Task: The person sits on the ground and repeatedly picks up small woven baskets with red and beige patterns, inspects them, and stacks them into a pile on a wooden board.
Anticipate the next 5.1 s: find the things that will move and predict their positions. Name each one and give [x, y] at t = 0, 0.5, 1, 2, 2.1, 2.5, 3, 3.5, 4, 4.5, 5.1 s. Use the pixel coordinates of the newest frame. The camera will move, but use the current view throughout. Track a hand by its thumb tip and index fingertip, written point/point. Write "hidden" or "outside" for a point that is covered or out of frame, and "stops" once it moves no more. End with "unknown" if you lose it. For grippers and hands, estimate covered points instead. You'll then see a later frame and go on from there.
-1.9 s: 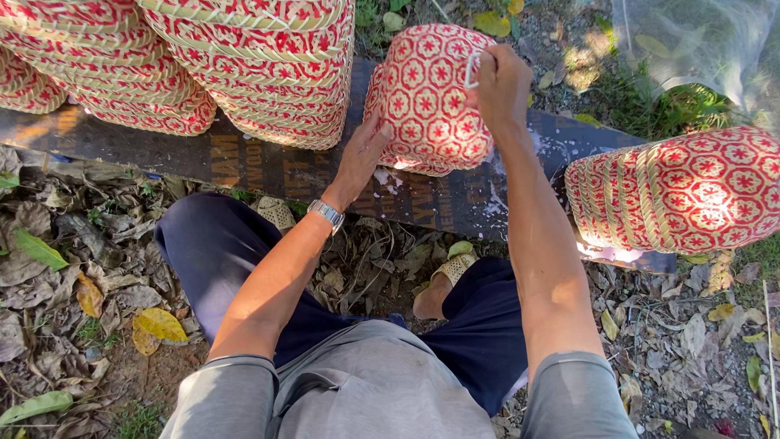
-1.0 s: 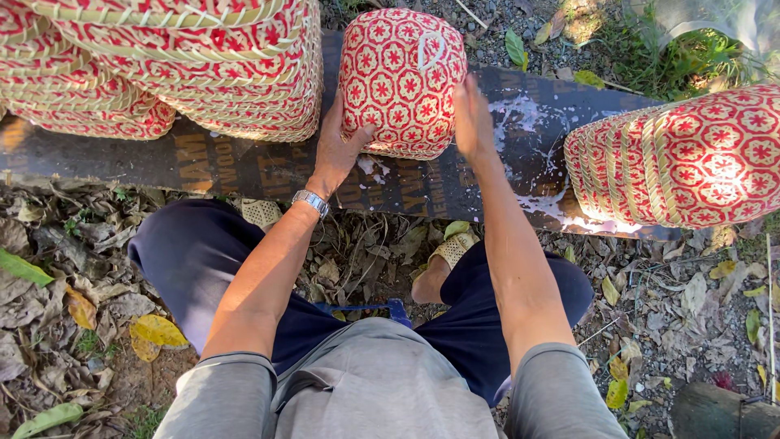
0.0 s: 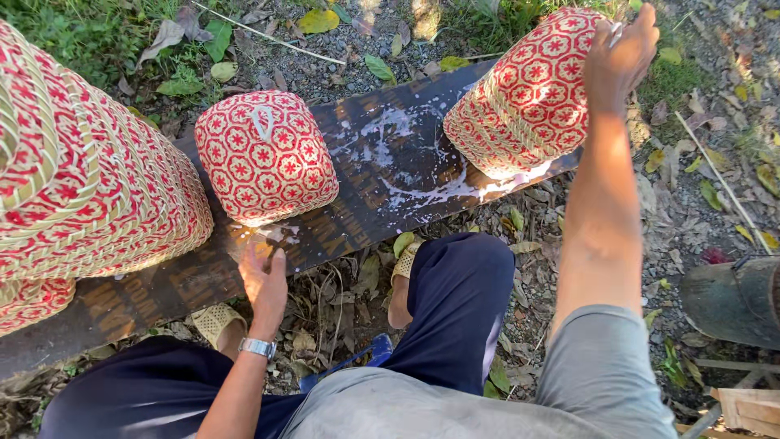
red and beige woven basket: [555, 79] [561, 72] [518, 100] [417, 165] [416, 167] [403, 181] [428, 142] [562, 66] [566, 88] stops
red and beige woven basket: hidden hidden hidden [369, 181] [368, 181] [349, 193] [352, 187] [335, 194] [331, 172] [333, 200] [352, 194]
left hand: [281, 252]/[248, 240] [301, 279]/[285, 262] [360, 209]/[357, 188] [398, 189]/[412, 196] [398, 189]/[410, 196] [374, 215]/[376, 197] [359, 228]/[364, 200] [312, 241]/[316, 206] [264, 218]/[277, 180] [254, 218]/[272, 183] [278, 226]/[307, 206]
right hand: [610, 23]/[648, 1] [652, 6]/[657, 5] unknown

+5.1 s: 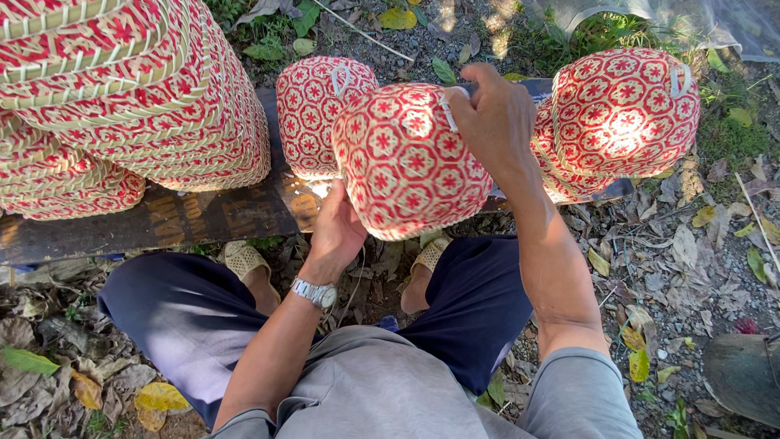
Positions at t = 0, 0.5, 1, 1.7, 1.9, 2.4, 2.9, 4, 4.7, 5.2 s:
red and beige woven basket: [625, 113] [625, 113] [625, 113] [625, 113] [625, 113] [625, 113] [625, 113] [450, 95] [475, 77] [445, 97]
red and beige woven basket: [411, 159] [406, 137] [337, 79] [322, 89] [324, 92] [327, 95] [329, 103] stops
left hand: [335, 176]/[362, 167] [328, 138]/[353, 128] [293, 123]/[287, 105] [300, 127]/[269, 110] [323, 138]/[275, 98] [323, 134]/[274, 95] [331, 177]/[285, 148] [365, 108]/[391, 93] [341, 97]/[352, 90] [373, 113]/[369, 72]
right hand: [448, 90]/[464, 81] [438, 60]/[439, 61] [355, 8]/[368, 7] [365, 45]/[378, 27] [378, 91]/[397, 70] [374, 111]/[396, 85] [563, 88]/[579, 75] [530, 127]/[542, 100] [512, 142]/[529, 125] [424, 205]/[428, 191]

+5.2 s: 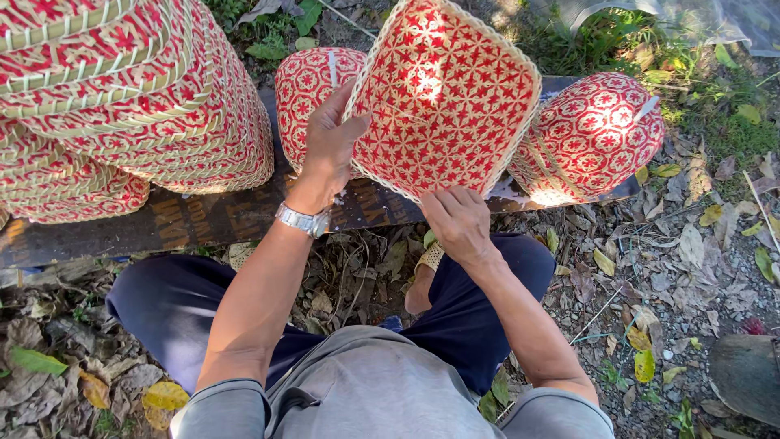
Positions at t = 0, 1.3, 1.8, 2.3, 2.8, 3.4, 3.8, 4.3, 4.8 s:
red and beige woven basket: [441, 100] [455, 126] [453, 128] [433, 144] [438, 153] [415, 118] [430, 117] [432, 113] [437, 110]
left hand: [369, 117]/[365, 75] [370, 161]/[379, 106] [371, 183]/[362, 126] [377, 151]/[348, 94] [372, 175]/[350, 113] [342, 158]/[330, 127] [374, 184]/[367, 159] [364, 181]/[359, 163] [350, 147]/[320, 105]
right hand: [421, 209]/[425, 195] [472, 128]/[464, 104] [487, 138]/[498, 114] [528, 120]/[544, 83] [432, 141]/[425, 116] [514, 136]/[545, 109] [500, 124]/[515, 96] [474, 149]/[488, 129] [509, 120]/[517, 85]

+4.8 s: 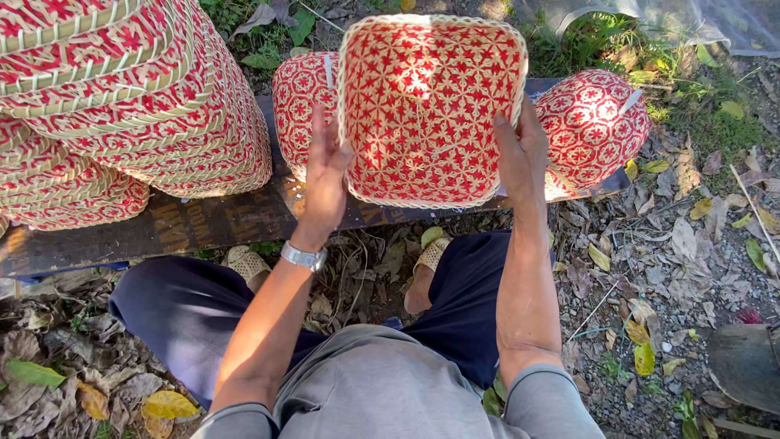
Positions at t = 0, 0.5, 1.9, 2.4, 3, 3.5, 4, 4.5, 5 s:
red and beige woven basket: [430, 111] [444, 107] [384, 62] [325, 79] [326, 89] [328, 94] [328, 102] stops
red and beige woven basket: [594, 126] [594, 126] [594, 126] [594, 126] [594, 126] [594, 126] [594, 126] [576, 131] [593, 109]
left hand: [348, 146]/[319, 106] [416, 215]/[405, 162] [320, 85]/[303, 65] [281, 92]/[282, 82] [293, 112]/[268, 97] [304, 114]/[270, 102] [305, 178]/[273, 164] [354, 218]/[340, 193] [429, 178]/[420, 162]
right hand: [499, 117]/[505, 84] [511, 123]/[508, 101] [468, 67]/[451, 61] [388, 74]/[386, 69] [384, 84]/[381, 78] [388, 93]/[389, 90] [574, 92]/[586, 82] [647, 98]/[640, 122] [685, 68]/[671, 95]

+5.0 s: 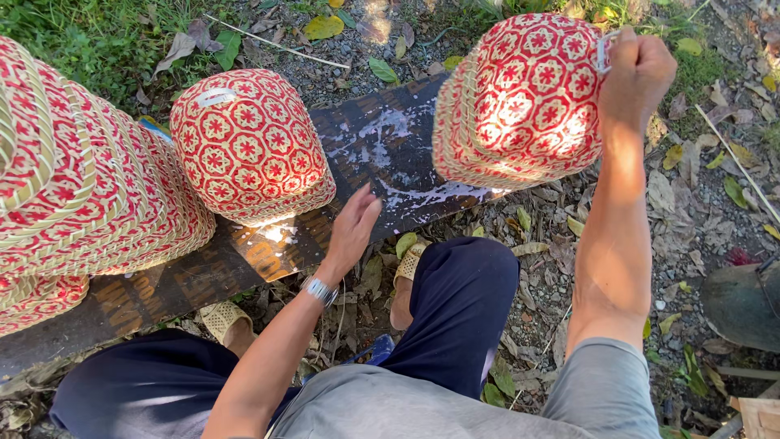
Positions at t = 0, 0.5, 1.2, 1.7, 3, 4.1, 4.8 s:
red and beige woven basket: hidden [457, 128] [457, 137] [453, 122] [436, 158] [545, 85] [542, 94]
red and beige woven basket: hidden hidden hidden hidden hidden [410, 174] [436, 146]
left hand: [376, 205]/[367, 186] [385, 139]/[401, 149] [366, 163]/[380, 179] [397, 160]/[407, 168] [366, 191]/[376, 192] [353, 193]/[365, 188] [370, 173]/[383, 171]
right hand: [627, 35]/[617, 68] [640, 71]/[631, 92] [568, 74]/[575, 76] [424, 156]/[458, 105] [482, 119]/[476, 119] [516, 63]/[535, 46] [503, 88]/[504, 104]

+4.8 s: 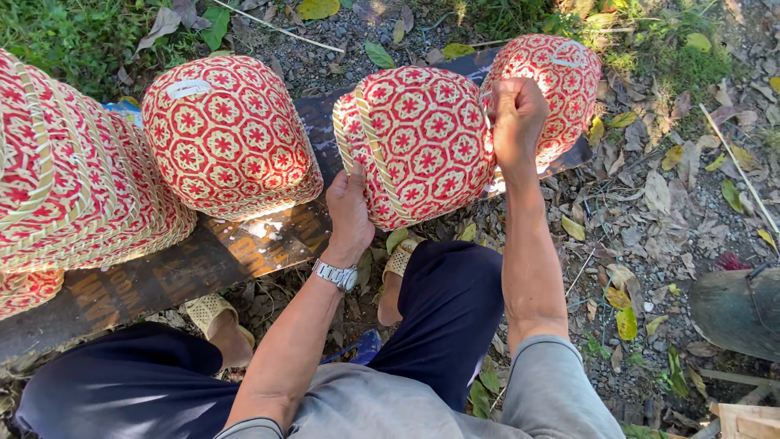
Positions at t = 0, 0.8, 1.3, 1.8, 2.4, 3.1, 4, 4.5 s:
red and beige woven basket: [427, 141] [400, 132] [406, 136] [404, 142] [451, 127] [606, 47] [526, 103] [526, 103]
red and beige woven basket: [351, 146] [360, 126] [366, 127] [358, 131] [339, 120] [369, 182] [369, 170] [380, 162]
left hand: [356, 166]/[370, 165] [386, 167]/[382, 167] [392, 160]/[383, 165] [372, 114]/[379, 120] [329, 139]/[333, 121] [342, 190]/[358, 175] [253, 161]/[295, 139] [358, 204]/[329, 151]
right hand: [499, 83]/[500, 100] [399, 129]/[434, 83] [412, 125]/[445, 88] [406, 140]/[427, 105] [492, 126]/[518, 94] [552, 62]/[547, 30] [462, 139]/[429, 131] [470, 142]/[456, 129]

